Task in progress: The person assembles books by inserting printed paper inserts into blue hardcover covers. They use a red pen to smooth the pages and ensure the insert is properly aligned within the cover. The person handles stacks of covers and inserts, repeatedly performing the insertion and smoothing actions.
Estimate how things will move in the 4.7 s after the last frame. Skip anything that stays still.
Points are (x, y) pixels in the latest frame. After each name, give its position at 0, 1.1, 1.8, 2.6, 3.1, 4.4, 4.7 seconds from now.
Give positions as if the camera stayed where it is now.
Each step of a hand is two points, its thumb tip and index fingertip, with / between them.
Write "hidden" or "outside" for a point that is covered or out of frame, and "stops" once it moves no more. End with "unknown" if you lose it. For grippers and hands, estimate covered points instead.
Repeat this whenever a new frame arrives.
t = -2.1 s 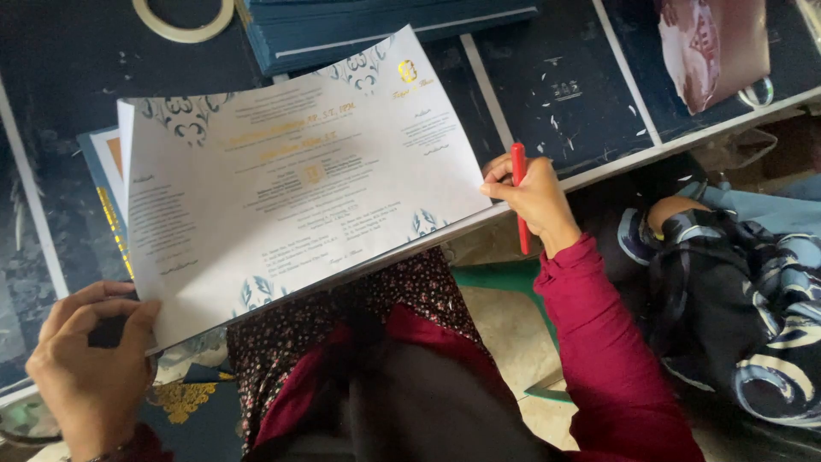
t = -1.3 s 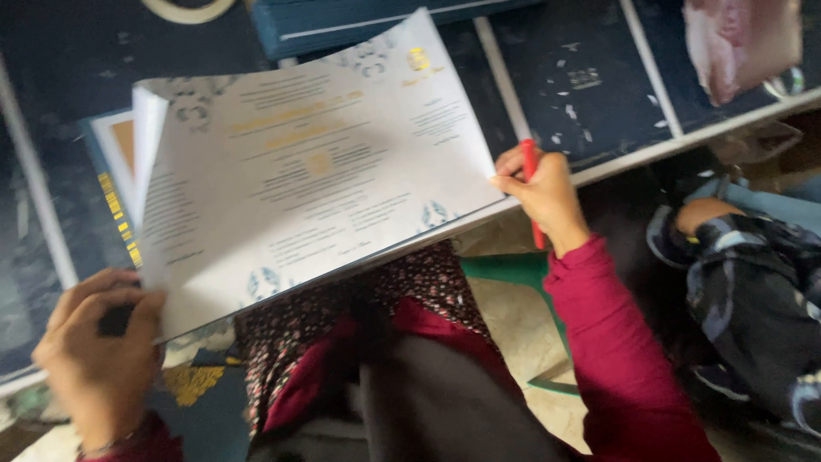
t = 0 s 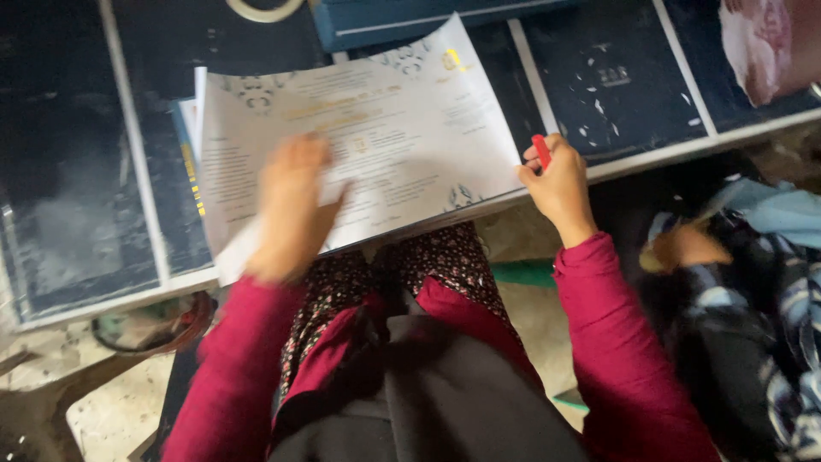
white printed paper insert: (359, 151) (349, 158) (343, 148) (347, 149) (336, 152) (370, 154) (378, 153)
red pen: (545, 160) (488, 260) (468, 203) (478, 249) hidden (511, 210) (518, 213)
left hand: (349, 187)/(332, 155) (449, 205)/(421, 140) (446, 209)/(410, 135) (444, 212)/(424, 146) (444, 212)/(411, 139) (226, 209)/(217, 219) (234, 180)/(232, 192)
right hand: (522, 169)/(531, 157) (459, 227)/(459, 203) (436, 154)/(435, 135) (454, 204)/(452, 180) (406, 67)/(401, 48) (504, 178)/(503, 156) (510, 172)/(507, 150)

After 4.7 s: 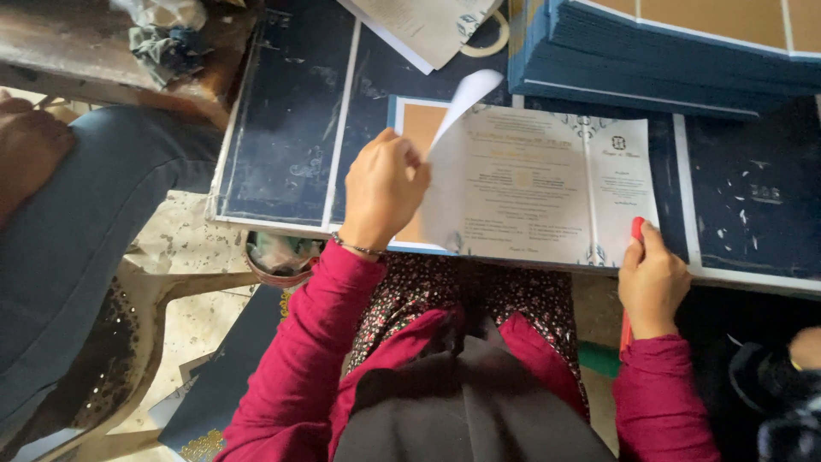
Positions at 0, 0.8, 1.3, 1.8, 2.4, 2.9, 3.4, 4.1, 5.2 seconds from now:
white printed paper insert: (532, 186) (513, 180) (511, 175) (515, 181) (518, 182) (517, 187) (515, 189) (515, 188) (506, 187)
red pen: (631, 285) (459, 293) (460, 256) (458, 220) (449, 321) (553, 170) (581, 233) (693, 224) (651, 233)
left hand: (420, 166)/(414, 175) (391, 189)/(380, 193) (389, 187)/(377, 191) (386, 189)/(375, 192) (383, 189)/(376, 192) (383, 189)/(377, 193) (376, 189)/(378, 192) (372, 181)/(371, 179) (390, 187)/(376, 160)
right hand: (637, 245)/(640, 224) (452, 239)/(454, 228) (452, 202)/(453, 193) (450, 162)/(453, 163) (444, 273)/(450, 247) (556, 184)/(547, 162) (590, 257)/(577, 221) (649, 198)/(638, 183) (606, 211)/(616, 229)

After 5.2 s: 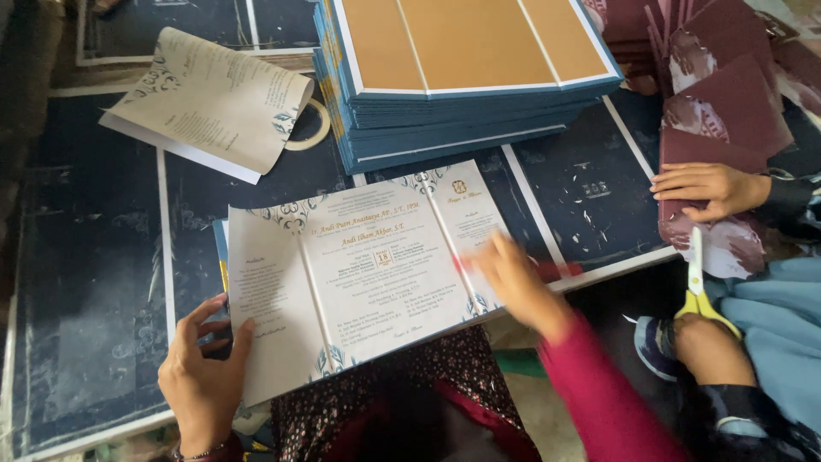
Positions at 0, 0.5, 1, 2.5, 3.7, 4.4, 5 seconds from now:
red pen: (520, 267) (471, 191) (459, 222) (369, 206) (318, 219) (301, 215) (221, 216)
left hand: (246, 324)/(219, 302) (244, 325)/(219, 304) (242, 323)/(222, 303) (246, 327)/(217, 310) (242, 328)/(222, 311) (217, 333)/(209, 322) (275, 338)/(217, 292)
right hand: (475, 259)/(490, 273) (428, 182)/(414, 175) (414, 217)/(399, 209) (319, 204)/(307, 199) (264, 226)/(255, 226) (245, 223)/(234, 219) (235, 234)/(221, 227)

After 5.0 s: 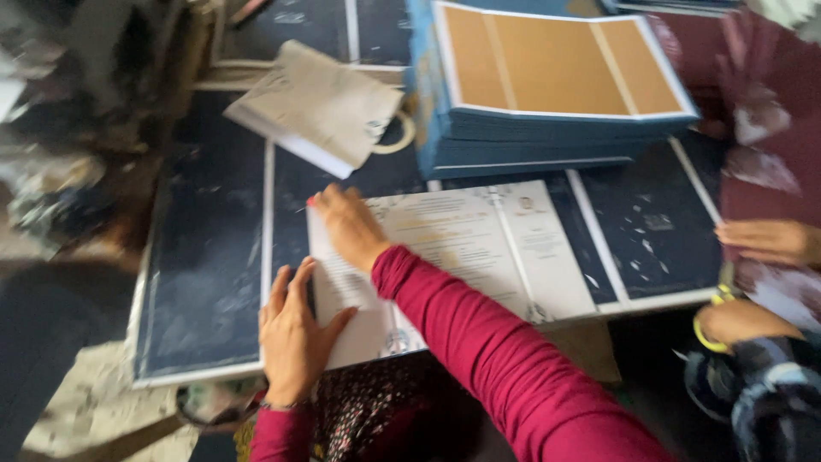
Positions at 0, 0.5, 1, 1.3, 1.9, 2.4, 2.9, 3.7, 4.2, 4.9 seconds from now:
red pen: (314, 201) (527, 192) (551, 187) (347, 209) (379, 221) (318, 339) (302, 301) (546, 317) (589, 312) (546, 322)
left hand: (351, 313)/(310, 264) (356, 314)/(318, 270) (354, 312)/(319, 270) (353, 313)/(317, 275) (313, 361)/(305, 338) (310, 364)/(308, 340) (308, 364)/(306, 344) (367, 306)/(329, 258) stops
right hand: (324, 218)/(313, 212) (533, 204)/(523, 194) (553, 195)/(548, 183) (355, 224)/(341, 207) (399, 232)/(385, 237) (347, 342)/(317, 329) (350, 305)/(302, 295) (548, 339)/(549, 313) (587, 334)/(589, 303) (545, 339)/(549, 314)

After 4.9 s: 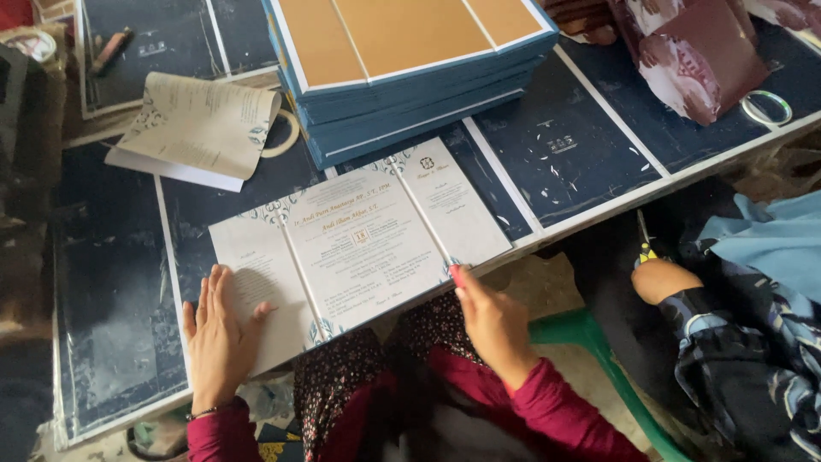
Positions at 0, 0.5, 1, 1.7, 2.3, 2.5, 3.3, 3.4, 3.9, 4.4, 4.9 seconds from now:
red pen: (457, 275) (401, 180) (473, 305) (319, 295) (534, 251) (534, 227) (473, 157) (452, 156) (282, 209) (249, 361) (472, 340)
left hand: (267, 304)/(225, 270) (261, 305)/(226, 273) (247, 308)/(217, 280) (210, 317)/(209, 305) (237, 313)/(220, 293) (215, 315)/(206, 302) (274, 319)/(238, 290) (272, 320)/(237, 294) (277, 372)/(291, 389) (264, 375)/(289, 393) (260, 364)/(312, 372)
right hand: (460, 291)/(457, 266) (407, 189)/(403, 183) (455, 280)/(451, 255) (294, 249)/(286, 228) (496, 233)/(475, 219) (492, 217)/(473, 208) (476, 160)/(464, 142) (458, 164)/(446, 146) (294, 218)/(277, 208) (276, 372)/(248, 353) (451, 290)/(441, 267)

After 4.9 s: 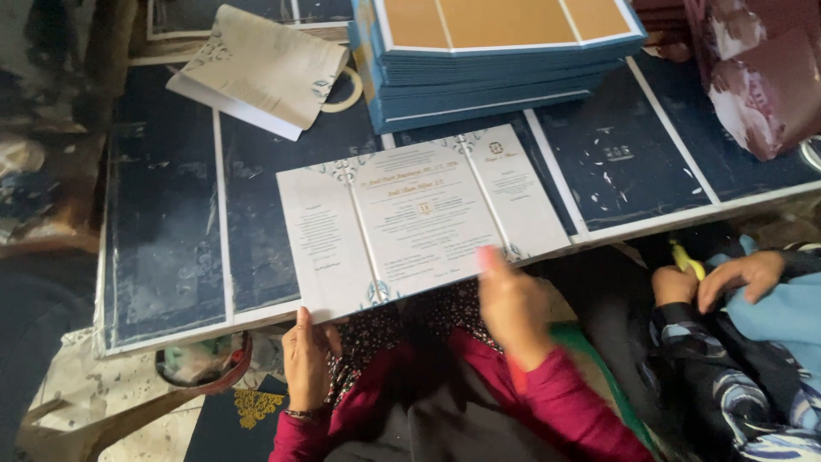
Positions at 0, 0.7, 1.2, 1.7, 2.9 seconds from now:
red pen: (503, 323) (481, 199) (521, 279) (375, 271) (551, 156)
left hand: (298, 310)/(344, 326) (302, 305)/(337, 326) (301, 302)/(334, 341) (297, 306)/(333, 343) (298, 205)/(304, 205)
right hand: (489, 273)/(484, 249) (474, 171)/(468, 170) (503, 243)/(500, 221) (362, 216)/(349, 199) (549, 166)/(558, 156)

